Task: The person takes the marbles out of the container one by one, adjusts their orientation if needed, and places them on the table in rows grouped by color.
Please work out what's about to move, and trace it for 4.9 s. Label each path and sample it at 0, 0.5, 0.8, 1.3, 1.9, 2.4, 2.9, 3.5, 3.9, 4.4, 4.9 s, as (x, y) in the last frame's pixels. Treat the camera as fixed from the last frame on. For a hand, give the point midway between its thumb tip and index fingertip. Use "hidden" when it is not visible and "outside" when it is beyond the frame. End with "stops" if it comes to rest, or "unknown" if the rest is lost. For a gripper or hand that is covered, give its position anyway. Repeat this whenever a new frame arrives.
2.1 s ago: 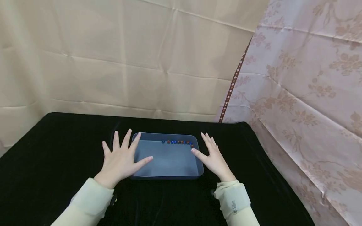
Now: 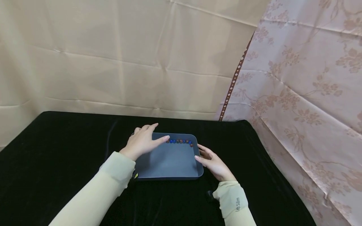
left hand: (163, 130) (164, 131) (165, 133) (165, 137) (163, 140) (164, 141) (164, 143) (167, 142) (167, 143) (163, 143) (168, 140)

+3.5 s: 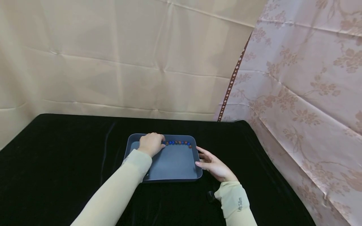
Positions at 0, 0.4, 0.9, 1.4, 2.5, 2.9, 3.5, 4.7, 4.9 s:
blue glass marble: (163, 143) (163, 143) (161, 143) (165, 141) (186, 146) (190, 152) (193, 167) (189, 192) (188, 192)
left hand: (165, 144) (165, 145) (162, 145) (166, 142) (188, 147) (192, 153) (195, 168) (191, 194) (191, 195)

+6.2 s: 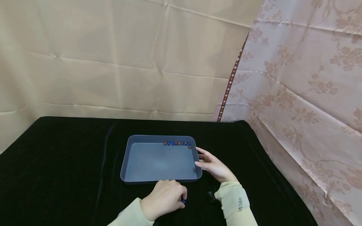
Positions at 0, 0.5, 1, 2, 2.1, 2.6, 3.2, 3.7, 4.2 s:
left hand: (186, 205) (186, 204) (186, 192) (182, 156) (181, 153) (176, 143) (168, 142) (166, 143) (166, 144)

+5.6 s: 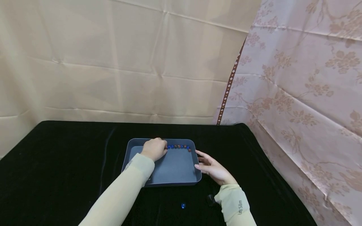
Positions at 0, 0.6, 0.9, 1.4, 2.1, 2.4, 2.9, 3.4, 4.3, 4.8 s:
amber glass marble: (166, 148) (164, 148) (163, 147) (162, 144) (168, 146) (172, 149) (177, 155) (181, 164) (188, 184) (191, 198)
left hand: (167, 150) (164, 150) (164, 149) (163, 145) (169, 148) (172, 152) (179, 158) (182, 168) (189, 186) (192, 202)

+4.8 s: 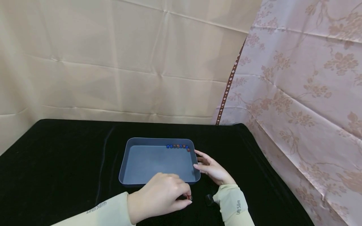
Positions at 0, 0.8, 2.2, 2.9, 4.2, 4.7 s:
amber glass marble: (189, 198) (190, 213) (184, 217) (183, 218) hidden (182, 218)
left hand: (191, 201) (192, 216) (186, 220) (184, 221) (186, 216) (186, 204)

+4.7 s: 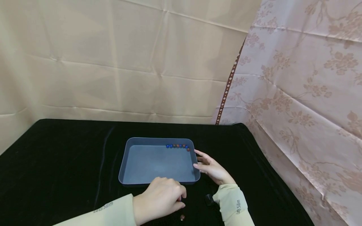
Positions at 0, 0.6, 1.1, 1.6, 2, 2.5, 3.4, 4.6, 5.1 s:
left hand: (186, 203) (182, 178) (178, 162) (174, 153) (172, 150) (170, 148) (166, 145) (170, 146) (170, 147)

